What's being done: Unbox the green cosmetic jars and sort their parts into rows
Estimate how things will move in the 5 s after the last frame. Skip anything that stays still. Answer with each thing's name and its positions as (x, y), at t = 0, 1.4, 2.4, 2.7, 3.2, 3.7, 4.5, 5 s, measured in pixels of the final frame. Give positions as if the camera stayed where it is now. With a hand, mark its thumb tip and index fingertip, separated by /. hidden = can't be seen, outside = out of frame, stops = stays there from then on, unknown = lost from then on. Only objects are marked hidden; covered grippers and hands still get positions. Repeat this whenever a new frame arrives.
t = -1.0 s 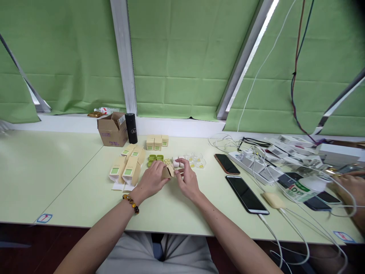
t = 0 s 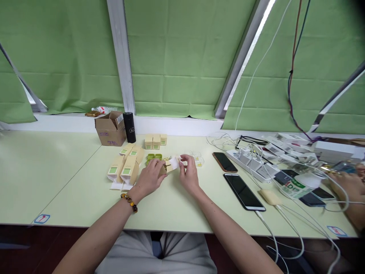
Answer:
cream carton with green label: (169, 166) (167, 166) (168, 169) (169, 170) (167, 166) (159, 158) (157, 157) (164, 162)
green jar lid: hidden hidden hidden hidden (174, 165) (177, 164) (170, 176) (170, 176)
clear plastic jar body: hidden hidden hidden hidden hidden (174, 167) (170, 180) (170, 180)
left hand: (166, 174)/(166, 165) (165, 173)/(165, 158) (166, 176)/(170, 162) (166, 177)/(172, 163) (162, 172)/(168, 159) (155, 163)/(154, 150) (151, 157)/(151, 151) (158, 160)/(160, 154)
right hand: (181, 162)/(180, 157) (181, 171)/(175, 173) (173, 169)/(171, 169) (173, 171)/(172, 172) (178, 162)/(179, 166) (180, 161)/(181, 164) (172, 168)/(170, 167) (169, 169)/(167, 166)

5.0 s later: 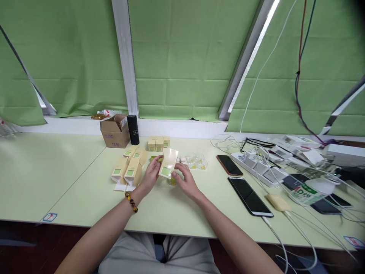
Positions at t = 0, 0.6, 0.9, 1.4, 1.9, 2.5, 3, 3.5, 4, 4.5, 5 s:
left hand: (161, 162)/(163, 156) (168, 173)/(167, 159) (169, 172)/(167, 159) (168, 171)/(166, 159) (167, 173)/(165, 160) (168, 173)/(165, 160) (168, 177)/(167, 159) (169, 174)/(167, 158) (171, 176)/(168, 158) (167, 171)/(169, 159) (170, 172)/(169, 159)

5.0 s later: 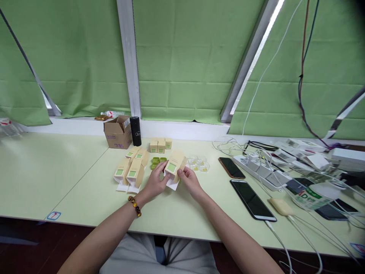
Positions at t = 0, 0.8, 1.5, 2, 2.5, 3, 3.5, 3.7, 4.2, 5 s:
cream carton with green label: (175, 167) (178, 169) (179, 177) (173, 164) (172, 158) (193, 141) (193, 147) stops
green jar lid: (176, 179) (176, 179) (176, 179) (176, 179) (176, 179) (176, 179) (176, 179) (176, 179) (176, 179) (170, 167)
clear plastic jar body: (175, 184) (175, 184) (175, 184) (175, 184) (175, 184) (175, 184) (175, 184) (175, 184) (175, 184) (172, 173)
left hand: (172, 174)/(170, 161) (170, 170)/(169, 166) (161, 171)/(168, 174) (164, 169)/(162, 169) (165, 166)/(163, 160) (161, 164)/(162, 163) (162, 165)/(163, 164) (161, 165)/(163, 164) (174, 185)/(177, 170) (170, 170)/(168, 162)
right hand: (179, 169)/(172, 167) (181, 168)/(178, 165) (179, 175)/(183, 163) (180, 169)/(180, 169) (182, 164)/(182, 164) (199, 142)/(200, 144) (201, 150)/(202, 151) (206, 148)/(205, 148) (186, 166)/(182, 160) (178, 169)/(173, 169)

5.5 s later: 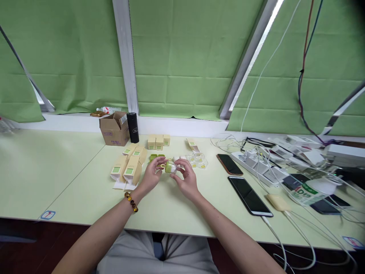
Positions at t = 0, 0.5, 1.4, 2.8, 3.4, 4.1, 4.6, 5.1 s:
green jar lid: (168, 167) (170, 164) (168, 168) (156, 161) (157, 160) (159, 161) (159, 165) (162, 163)
clear plastic jar body: (173, 169) (172, 170) (172, 171) (178, 164) (207, 169) (205, 170) stops
white inner cup: hidden hidden hidden (160, 161) (162, 161) (163, 162) (163, 165) (167, 166)
left hand: (165, 170)/(165, 159) (168, 172)/(167, 159) (167, 166)/(167, 163) (155, 157)/(154, 160) (156, 157)/(155, 160) (159, 159)/(158, 161) (163, 164)/(162, 162) (163, 162)/(162, 162)
right hand: (171, 174)/(174, 164) (178, 167)/(176, 162) (168, 177)/(171, 166) (179, 170)/(180, 160) (213, 174)/(208, 165) (207, 167)/(204, 157) (163, 172)/(163, 158) (165, 169)/(167, 161)

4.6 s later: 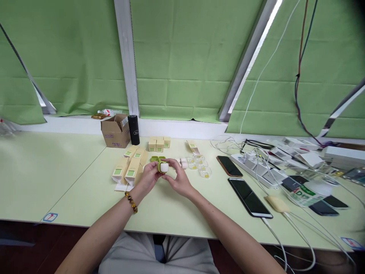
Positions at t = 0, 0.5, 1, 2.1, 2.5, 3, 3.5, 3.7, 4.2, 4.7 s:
green jar lid: (160, 167) (164, 166) (166, 165) (169, 166) (170, 166) (170, 168) (171, 171) (171, 172) (171, 168) (173, 164)
white inner cup: (164, 167) (168, 168) (170, 168) (166, 169) (168, 170) (167, 169) (168, 171) (167, 172) (165, 168) (156, 157)
left hand: (164, 166)/(163, 164) (164, 164)/(163, 164) (168, 168)/(167, 160) (168, 168)/(167, 163) (166, 173)/(173, 166) (168, 172)/(171, 165) (170, 176)/(171, 170) (170, 176)/(170, 172) (167, 172)/(167, 166) (154, 156)/(158, 156)
right hand: (164, 174)/(164, 160) (166, 171)/(168, 163) (172, 170)/(168, 163) (169, 171)/(171, 163) (173, 165)/(173, 163) (171, 167)/(168, 163) (171, 171)/(168, 168) (170, 171)/(167, 169) (168, 174)/(168, 164) (173, 168)/(176, 161)

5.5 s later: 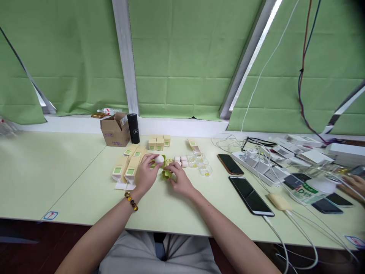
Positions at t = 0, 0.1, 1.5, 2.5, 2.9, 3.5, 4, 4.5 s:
green jar lid: (167, 174) (164, 176) (163, 179) (164, 180) (163, 171) (170, 167) (172, 163) (170, 166)
white inner cup: (159, 159) (160, 161) (185, 166) (185, 166) hidden hidden hidden hidden
left hand: (161, 162)/(159, 156) (162, 164)/(161, 157) (157, 175)/(164, 167) (161, 176)/(165, 175) (161, 168)/(160, 169) (164, 167)/(164, 168) (164, 167)/(166, 163) (165, 167)/(167, 166)
right hand: (171, 180)/(163, 170) (170, 182)/(162, 173) (190, 170)/(185, 166) (191, 167)/(187, 161) (176, 172)/(173, 166) (173, 173)/(171, 163) (173, 167)/(173, 157) (173, 168)/(170, 161)

